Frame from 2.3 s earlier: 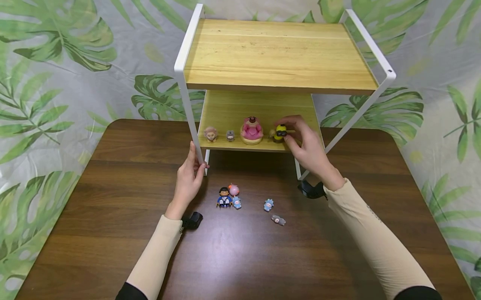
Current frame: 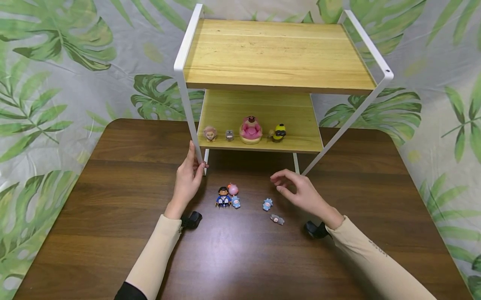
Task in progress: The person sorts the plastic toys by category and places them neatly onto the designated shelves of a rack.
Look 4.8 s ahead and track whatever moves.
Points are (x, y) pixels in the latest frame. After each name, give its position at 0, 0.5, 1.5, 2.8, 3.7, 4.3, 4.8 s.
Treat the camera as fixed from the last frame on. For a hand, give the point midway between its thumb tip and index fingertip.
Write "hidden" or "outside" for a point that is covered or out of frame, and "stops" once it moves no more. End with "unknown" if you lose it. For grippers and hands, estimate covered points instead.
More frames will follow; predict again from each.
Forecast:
small light blue toy figure: (268, 204) (268, 204) (266, 205) (280, 180) (292, 161) (295, 146) (295, 139)
right hand: (277, 183) (272, 195) (268, 203) (279, 179) (293, 160) (296, 144) (297, 137)

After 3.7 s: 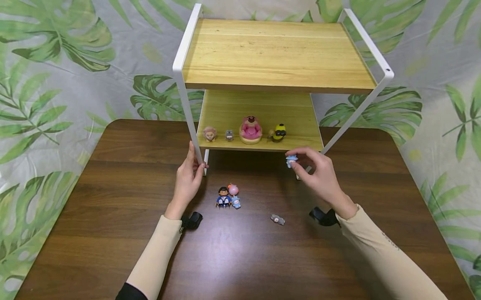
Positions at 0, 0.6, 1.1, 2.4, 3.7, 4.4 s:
small light blue toy figure: (292, 161) (295, 146) (295, 139) stops
right hand: (293, 160) (296, 144) (297, 137) (297, 135) (290, 165) (276, 191)

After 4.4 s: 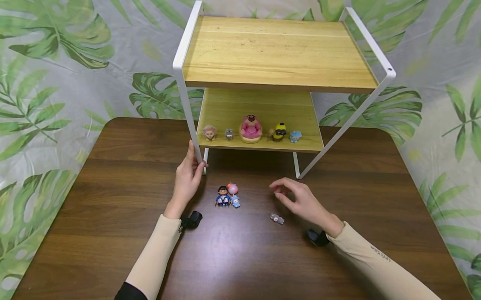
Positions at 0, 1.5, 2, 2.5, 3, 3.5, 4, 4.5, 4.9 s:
grey bunny figure: (277, 218) (273, 212) (270, 204) (268, 194) (264, 181) (261, 170) (258, 157) (256, 147) (254, 135)
right hand: (276, 191) (272, 211) (269, 203) (267, 193) (265, 182) (261, 171) (260, 160) (258, 147) (256, 135)

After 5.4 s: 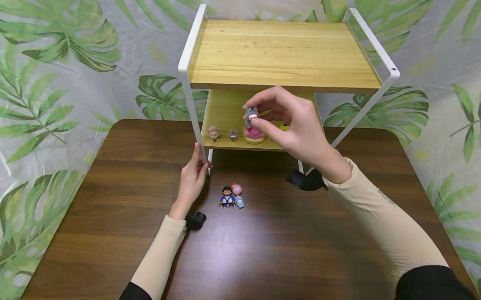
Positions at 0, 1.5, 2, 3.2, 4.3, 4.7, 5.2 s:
grey bunny figure: (252, 117) (210, 60) (207, 62) stops
right hand: (254, 117) (212, 59) (208, 60) (233, 62) (253, 129) (253, 144) (249, 163)

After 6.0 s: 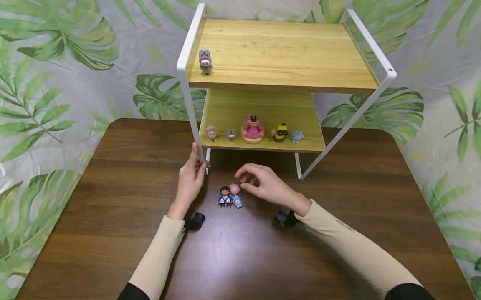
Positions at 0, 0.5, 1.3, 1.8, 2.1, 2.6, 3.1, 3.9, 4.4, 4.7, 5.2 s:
pink duck toy: (234, 189) (234, 189) (234, 188) (235, 188) (236, 186) (238, 182) (240, 179) (244, 170) (247, 164) (249, 161) (251, 154)
right hand: (242, 182) (240, 186) (235, 186) (235, 187) (237, 185) (239, 182) (240, 179) (244, 171) (248, 165) (250, 162) (253, 157)

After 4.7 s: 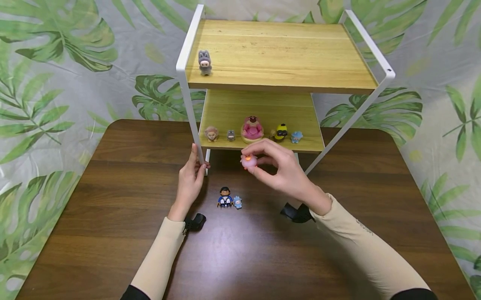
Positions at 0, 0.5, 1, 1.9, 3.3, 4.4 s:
pink duck toy: (249, 162) (251, 154) (253, 142) (255, 110) (236, 64) (232, 65)
right hand: (249, 163) (252, 157) (254, 144) (256, 111) (235, 64) (231, 61)

